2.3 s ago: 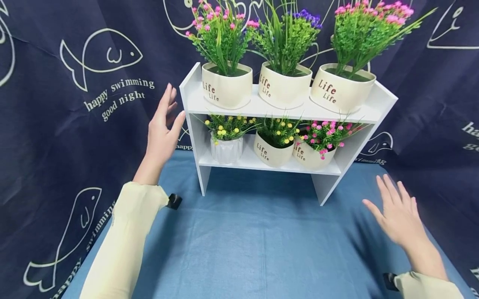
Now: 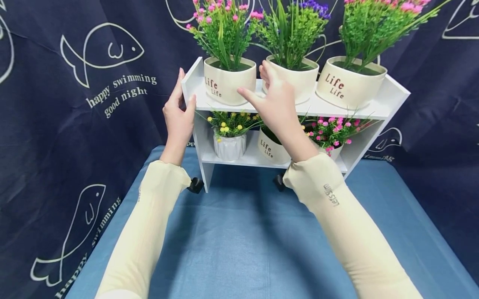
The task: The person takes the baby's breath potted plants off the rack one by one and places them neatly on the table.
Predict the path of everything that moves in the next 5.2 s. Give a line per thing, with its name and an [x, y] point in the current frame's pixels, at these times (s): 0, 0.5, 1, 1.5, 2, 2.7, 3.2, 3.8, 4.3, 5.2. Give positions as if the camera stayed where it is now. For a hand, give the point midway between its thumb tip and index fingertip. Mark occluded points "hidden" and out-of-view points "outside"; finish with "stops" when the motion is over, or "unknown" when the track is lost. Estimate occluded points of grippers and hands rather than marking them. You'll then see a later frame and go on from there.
pink baby's breath in a cream pot: [229, 67] [229, 67] [229, 67] [230, 67] [235, 64] [255, 64] [258, 78] [247, 106] [240, 127] [232, 158]
right hand: [256, 73] [248, 70] [247, 66] [245, 69] [252, 64] [274, 69] [275, 86] [265, 114] [262, 134] [252, 162]

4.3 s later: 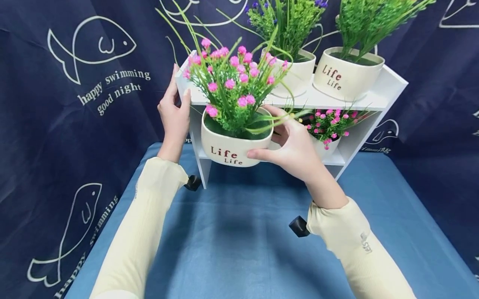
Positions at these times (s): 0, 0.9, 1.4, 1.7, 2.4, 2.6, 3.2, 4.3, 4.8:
pink baby's breath in a cream pot: [237, 122] [229, 154] [227, 164] [227, 170] [223, 185] [221, 189] [218, 198] [217, 203] [217, 203]
right hand: [259, 128] [249, 157] [247, 169] [246, 173] [238, 186] [236, 190] [233, 198] [232, 204] [231, 204]

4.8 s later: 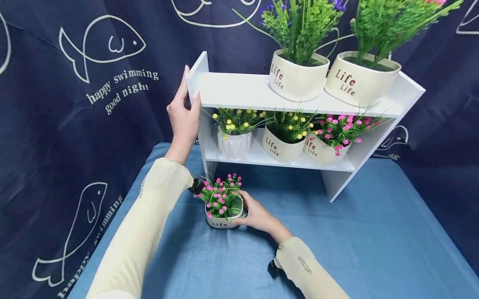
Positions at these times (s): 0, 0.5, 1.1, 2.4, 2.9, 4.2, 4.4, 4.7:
right hand: [236, 207] [237, 206] [245, 199] unknown

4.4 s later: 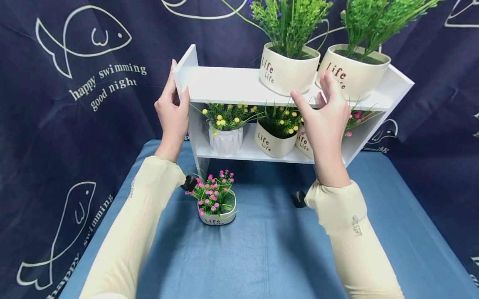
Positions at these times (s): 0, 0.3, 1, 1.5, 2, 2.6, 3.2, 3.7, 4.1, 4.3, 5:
purple baby's breath in a cream pot: [290, 56] [290, 56] [290, 56] [290, 56] [290, 57] [290, 58] [289, 63] [296, 74] [305, 86] [307, 89] [303, 111]
right hand: [314, 79] [314, 74] [301, 65] [308, 59] [307, 58] [305, 61] [296, 71] [307, 83] [317, 97] [320, 102] [315, 126]

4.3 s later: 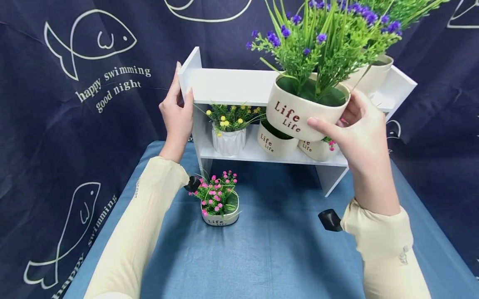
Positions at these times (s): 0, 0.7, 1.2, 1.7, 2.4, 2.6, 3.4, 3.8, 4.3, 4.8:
purple baby's breath in a cream pot: [311, 90] [306, 112] [301, 127] [294, 146] [279, 172] [275, 177] [266, 191] [263, 195] [263, 199] [264, 201]
right hand: [323, 102] [319, 126] [316, 139] [308, 156] [294, 181] [289, 186] [280, 197] [277, 200] [277, 204] [279, 206]

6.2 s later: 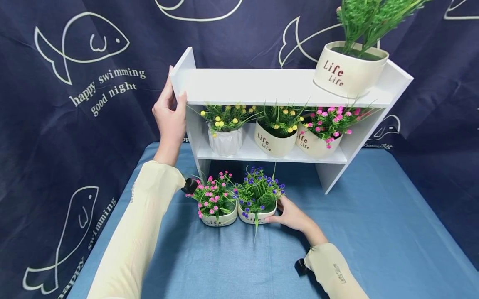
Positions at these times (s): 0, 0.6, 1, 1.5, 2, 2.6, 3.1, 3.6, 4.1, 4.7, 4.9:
left hand: [182, 78] [181, 78] [181, 77] [182, 78] [181, 78] [181, 79] [182, 77] [176, 48] [201, 26] [264, 23] [283, 28]
right hand: [271, 205] [301, 185] [325, 173] [354, 160] [388, 122] [377, 113] [375, 115] [375, 115] [370, 116] [371, 121] [371, 122]

